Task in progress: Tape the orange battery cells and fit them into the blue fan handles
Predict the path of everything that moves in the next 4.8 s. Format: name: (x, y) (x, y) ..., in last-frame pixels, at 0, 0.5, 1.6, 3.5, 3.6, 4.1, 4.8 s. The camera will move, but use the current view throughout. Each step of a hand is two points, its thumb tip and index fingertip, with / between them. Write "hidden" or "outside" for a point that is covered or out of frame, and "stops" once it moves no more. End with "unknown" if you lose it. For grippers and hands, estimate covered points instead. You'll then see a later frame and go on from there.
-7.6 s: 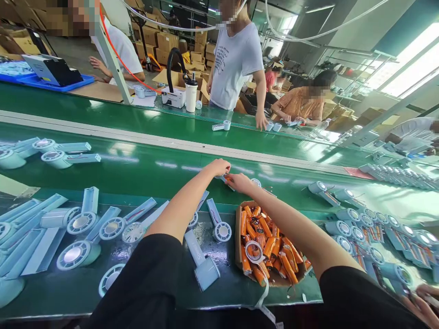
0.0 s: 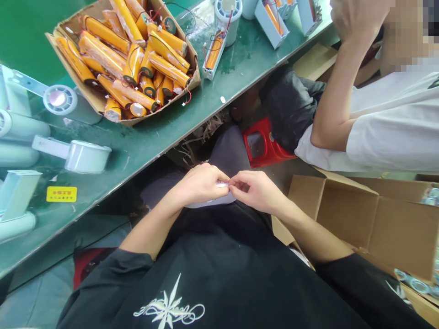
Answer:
white tape roll: (215, 196) (219, 194) (114, 198) (154, 184) (151, 168) (109, 98) (109, 98)
light blue fan housing: (58, 99) (58, 99) (58, 99) (58, 99) (58, 99) (11, 89) (73, 0)
left hand: (225, 190)/(223, 196) (225, 189)/(221, 197) (101, 201)/(123, 183) (153, 152)/(168, 143) (142, 132)/(157, 119) (61, 90)/(68, 114) (71, 32)/(85, 33)
right hand: (232, 189)/(229, 192) (235, 181)/(238, 183) (140, 130)/(137, 125) unknown

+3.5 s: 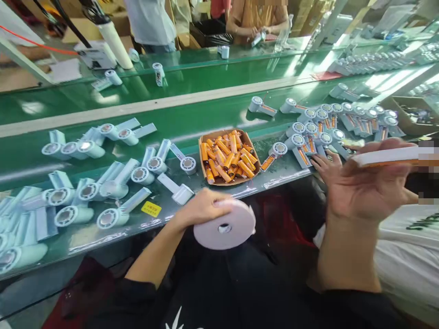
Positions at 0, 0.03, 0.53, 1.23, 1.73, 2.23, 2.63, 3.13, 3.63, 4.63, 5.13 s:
white tape roll: (224, 225) (226, 215) (221, 175) (221, 175) (221, 175) (221, 175) (221, 175) (220, 178) (160, 171) (203, 190) (196, 180)
orange battery cell: (375, 157) (380, 157) (299, 177) (252, 117) (218, 117) (215, 122) (249, 109) stops
orange battery cell: hidden hidden hidden hidden hidden hidden hidden hidden hidden (237, 161) (236, 173)
light blue fan housing: (185, 161) (185, 161) (176, 153) (211, 124) (209, 120) (210, 119) (218, 110) (233, 100) stops
left hand: (230, 206)/(233, 200) (230, 195)/(232, 186) (191, 157)/(181, 163) (199, 129)/(204, 129) (210, 120)/(211, 122) (214, 119)/(215, 120) (216, 118)/(220, 112) (211, 201)/(221, 183) (180, 192)/(166, 174) (192, 211)/(203, 192) (181, 201)/(202, 186)

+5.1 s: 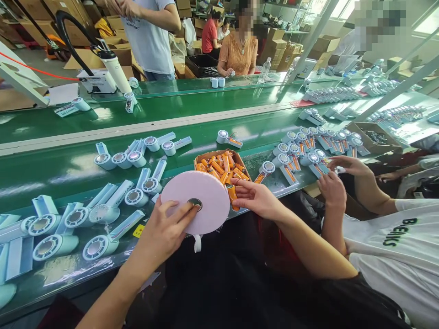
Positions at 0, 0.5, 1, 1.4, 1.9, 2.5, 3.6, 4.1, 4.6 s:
white tape roll: (195, 203) (214, 210) (214, 185) (214, 185) (214, 185) (214, 185) (213, 181) (220, 137) (194, 170)
orange battery cell: (233, 196) (302, 152) (278, 169) (241, 123) (216, 136) (218, 140) (259, 127) stops
light blue fan housing: (174, 146) (174, 146) (184, 139) (211, 141) (211, 140) (214, 142) (254, 130) stops
left hand: (179, 224)/(200, 208) (213, 232)/(218, 207) (188, 147)/(186, 148) (204, 152)/(205, 153) (211, 143)/(211, 144) (217, 143)/(214, 141) (205, 205)/(216, 182) (200, 170)/(213, 147) (186, 199)/(189, 173)
right hand: (235, 204)/(227, 186) (291, 155)/(286, 150) (277, 177)/(284, 171) (240, 137)/(244, 131) (216, 147)/(211, 143) (219, 151)/(214, 146) (219, 215)/(223, 226) (211, 219)/(215, 232) (238, 181)/(239, 180)

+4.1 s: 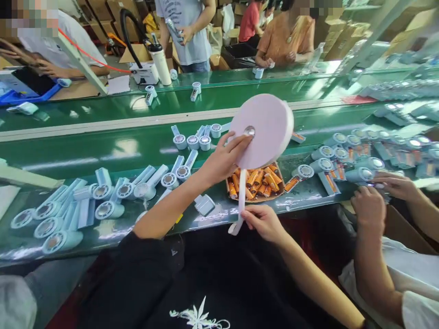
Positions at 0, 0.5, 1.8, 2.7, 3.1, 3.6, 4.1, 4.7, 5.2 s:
white tape roll: (261, 131) (232, 162) (231, 187) (255, 169) (262, 181) (259, 186) (253, 161) stops
orange battery cell: hidden (272, 178) (270, 185) (337, 161) (330, 171) (331, 178) (345, 171) (337, 157) (270, 127)
light blue fan housing: (219, 130) (219, 130) (219, 130) (219, 130) (219, 130) (219, 130) (219, 130) (252, 135) (259, 135)
left hand: (233, 163)/(251, 141) (218, 189)/(230, 164) (214, 203)/(236, 191) (243, 189)/(258, 174) (249, 201)/(265, 188) (243, 208)/(263, 196) (246, 164)/(254, 147) (246, 138)/(248, 137) (255, 133)/(254, 135)
right hand: (241, 214)/(242, 228) (269, 180)/(270, 179) (269, 196)/(266, 179) (327, 160)/(327, 157) (322, 171)/(321, 167) (321, 178)/(316, 172) (338, 171)/(351, 163) (332, 156)/(345, 149) (266, 133)/(264, 128)

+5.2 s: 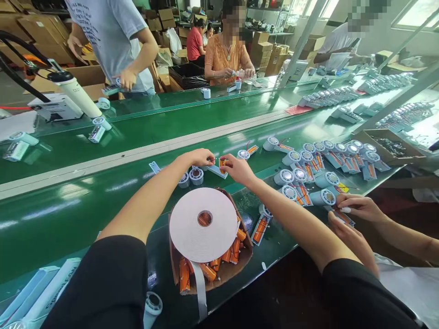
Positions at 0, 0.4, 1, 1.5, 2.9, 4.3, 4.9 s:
white tape roll: (204, 223) (204, 223) (204, 223) (204, 223) (204, 223) (138, 256) (172, 256)
orange battery cell: (223, 164) (221, 167) hidden hidden (249, 207) stops
light blue fan housing: (215, 169) (216, 168) (213, 161) (226, 160) stops
light blue fan housing: (157, 170) (157, 170) (172, 172) (186, 166) hidden hidden hidden
left hand: (211, 167)/(212, 167) (215, 163)/(216, 163) (201, 158)/(197, 152) (189, 185)/(196, 164) (181, 302)/(181, 282) (157, 323)/(124, 319) (166, 311)/(168, 292)
right hand: (222, 168)/(219, 161) (222, 171)/(219, 164) (219, 170)/(220, 166) (204, 179)/(196, 163) (112, 261)/(128, 234) outside (244, 240)/(241, 233)

